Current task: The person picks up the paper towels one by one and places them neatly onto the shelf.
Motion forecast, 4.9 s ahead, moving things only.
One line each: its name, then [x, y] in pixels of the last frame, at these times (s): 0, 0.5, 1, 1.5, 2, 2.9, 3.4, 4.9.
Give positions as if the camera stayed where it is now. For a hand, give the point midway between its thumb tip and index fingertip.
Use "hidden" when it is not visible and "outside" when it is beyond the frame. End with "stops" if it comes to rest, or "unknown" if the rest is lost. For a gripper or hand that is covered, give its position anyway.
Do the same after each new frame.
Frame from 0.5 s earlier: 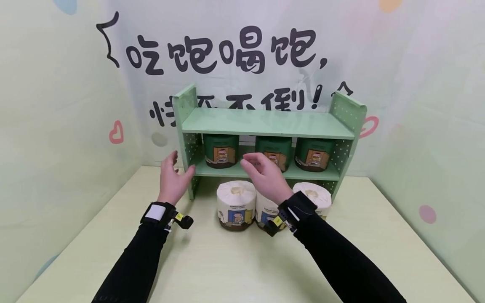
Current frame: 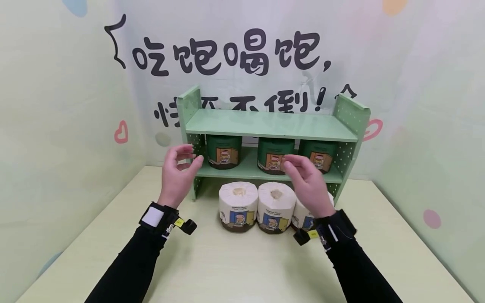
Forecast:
white wrapped paper roll: [238, 207] [238, 207] [238, 207] [238, 207] [238, 208] [238, 210] [236, 211] [221, 150]
left hand: [190, 152] [217, 168] [224, 178] [228, 187] [228, 196] [227, 200] [226, 199] [211, 135]
right hand: [279, 161] [341, 146] [346, 159] [334, 171] stops

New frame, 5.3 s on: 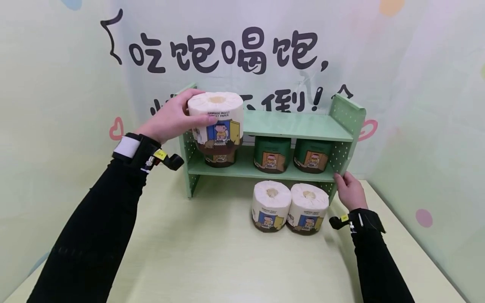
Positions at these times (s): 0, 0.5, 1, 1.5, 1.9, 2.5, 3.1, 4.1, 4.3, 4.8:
white wrapped paper roll: [217, 124] [215, 114] [216, 107] [216, 104] stops
left hand: [206, 107] [203, 97] [202, 93] [201, 93] [202, 95] [202, 94] [206, 93] [222, 142] [229, 152] [247, 175]

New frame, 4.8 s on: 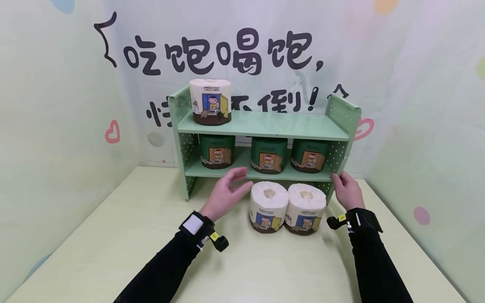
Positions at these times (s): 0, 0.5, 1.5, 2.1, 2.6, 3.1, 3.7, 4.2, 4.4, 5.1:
left hand: [243, 176] [250, 196] [253, 203] [254, 204] [255, 204] [255, 205] [253, 205] [254, 201] [253, 199] [255, 197]

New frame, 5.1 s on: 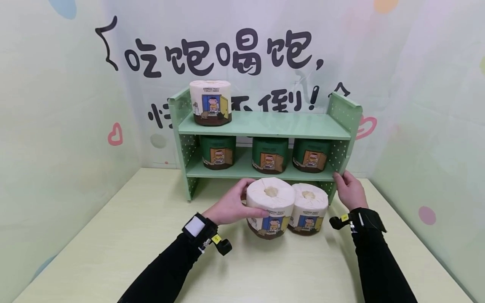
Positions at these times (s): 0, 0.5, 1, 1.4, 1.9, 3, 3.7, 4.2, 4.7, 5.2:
white wrapped paper roll: [271, 208] [264, 193] [260, 173] [261, 152] [259, 124] [262, 112] [261, 106] stops
left hand: [256, 197] [250, 182] [245, 160] [245, 138] [244, 111] [245, 103] [244, 103] [246, 104] [241, 107] [250, 122]

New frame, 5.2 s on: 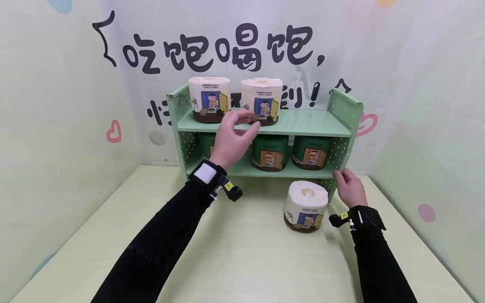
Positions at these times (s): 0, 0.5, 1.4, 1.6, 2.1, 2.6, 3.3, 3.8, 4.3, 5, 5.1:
white wrapped paper roll: [306, 206] [306, 206] [306, 206] [306, 206] [307, 207] [304, 208] [299, 215] stops
left hand: [250, 119] [266, 146] [282, 189] [286, 194] [290, 196] [290, 199] [288, 203] [286, 206] [287, 209] [285, 206] [284, 205]

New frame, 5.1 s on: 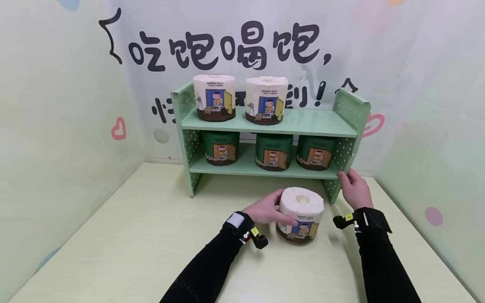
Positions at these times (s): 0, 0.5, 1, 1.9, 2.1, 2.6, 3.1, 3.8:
white wrapped paper roll: [300, 215] [303, 210] [306, 195] [317, 172] [321, 167] [323, 139] [327, 118] [322, 112]
left hand: [287, 206] [288, 199] [291, 184] [302, 160] [304, 152] [305, 125] [310, 104] [305, 103]

